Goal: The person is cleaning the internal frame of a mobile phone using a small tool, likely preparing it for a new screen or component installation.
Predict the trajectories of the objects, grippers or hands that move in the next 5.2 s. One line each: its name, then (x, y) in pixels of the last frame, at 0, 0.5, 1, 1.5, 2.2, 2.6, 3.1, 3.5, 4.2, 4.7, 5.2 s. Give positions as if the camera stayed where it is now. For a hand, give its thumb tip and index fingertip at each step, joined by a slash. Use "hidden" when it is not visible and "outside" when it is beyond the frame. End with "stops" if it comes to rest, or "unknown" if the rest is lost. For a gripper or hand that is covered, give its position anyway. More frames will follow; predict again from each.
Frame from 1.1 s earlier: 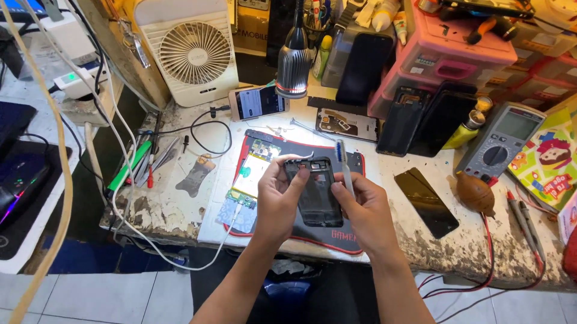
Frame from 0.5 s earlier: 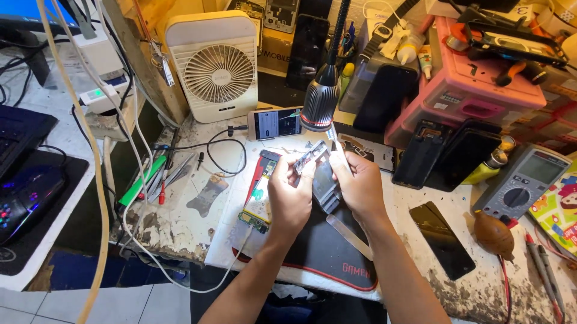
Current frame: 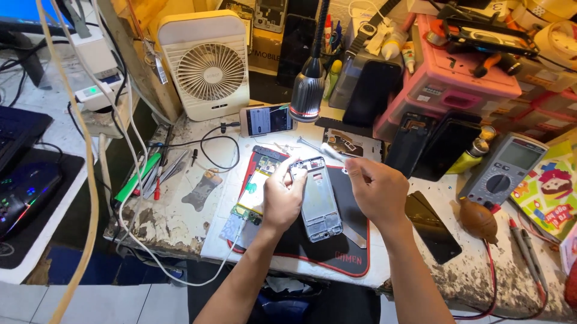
phone internal frame: (316, 199) (325, 209) (321, 208) (313, 190) (269, 172) (256, 171) (251, 170) (251, 169) (251, 172) (257, 172) (263, 173)
white and blue toothbrush: (347, 162) (356, 175) (353, 177) (403, 177) (330, 184) (316, 192) (310, 207) (307, 211) (345, 215) (351, 210) (362, 202)
flat metal pry strip: (352, 234) (352, 234) (352, 234) (352, 234) (352, 234) (352, 234) (352, 234) (352, 234) (352, 234) (352, 234) (333, 214)
left hand: (304, 171)/(301, 156) (320, 185)/(325, 159) (315, 185)/(321, 161) (295, 168)/(294, 149) (243, 163)/(301, 161) (225, 169)/(266, 152) (221, 170)/(269, 156) (224, 172)/(269, 156) (228, 170)/(264, 153) (228, 167)/(270, 153) (233, 166)/(276, 154)
right hand: (351, 156)/(347, 173) (349, 169)/(361, 183) (348, 173)/(365, 188) (412, 177)/(386, 189) (311, 187)/(303, 199) (326, 192)/(309, 202) (315, 209)/(314, 218) (311, 212)/(322, 231) (343, 225)/(346, 232) (344, 229)/(351, 221) (336, 232)/(352, 226)

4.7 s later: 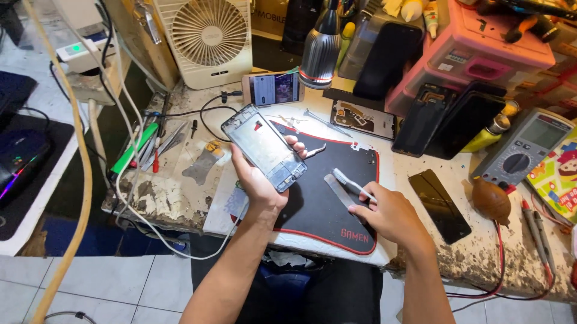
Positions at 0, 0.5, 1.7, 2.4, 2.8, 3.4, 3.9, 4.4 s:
phone internal frame: (264, 148) (270, 149) (301, 162) (301, 159) (300, 160) (310, 163) stops
white and blue toothbrush: (362, 191) (374, 183) stops
flat metal pry strip: (343, 195) (343, 195) (316, 177) (314, 191) (314, 193) (370, 210) (347, 208) (336, 206)
left hand: (233, 141)/(278, 128) (238, 141)/(284, 128) (282, 138)/(312, 145) (275, 137)/(308, 148) (275, 137)/(309, 148) (280, 141)/(334, 159) (292, 144)/(326, 156) (291, 141)/(325, 156)
right hand: (353, 210)/(360, 202) (344, 212)/(361, 207) (315, 189)/(311, 186) (309, 195)/(299, 187) (306, 195)/(297, 190) (345, 210)/(349, 206) (323, 200)/(316, 200) (317, 199)/(310, 202)

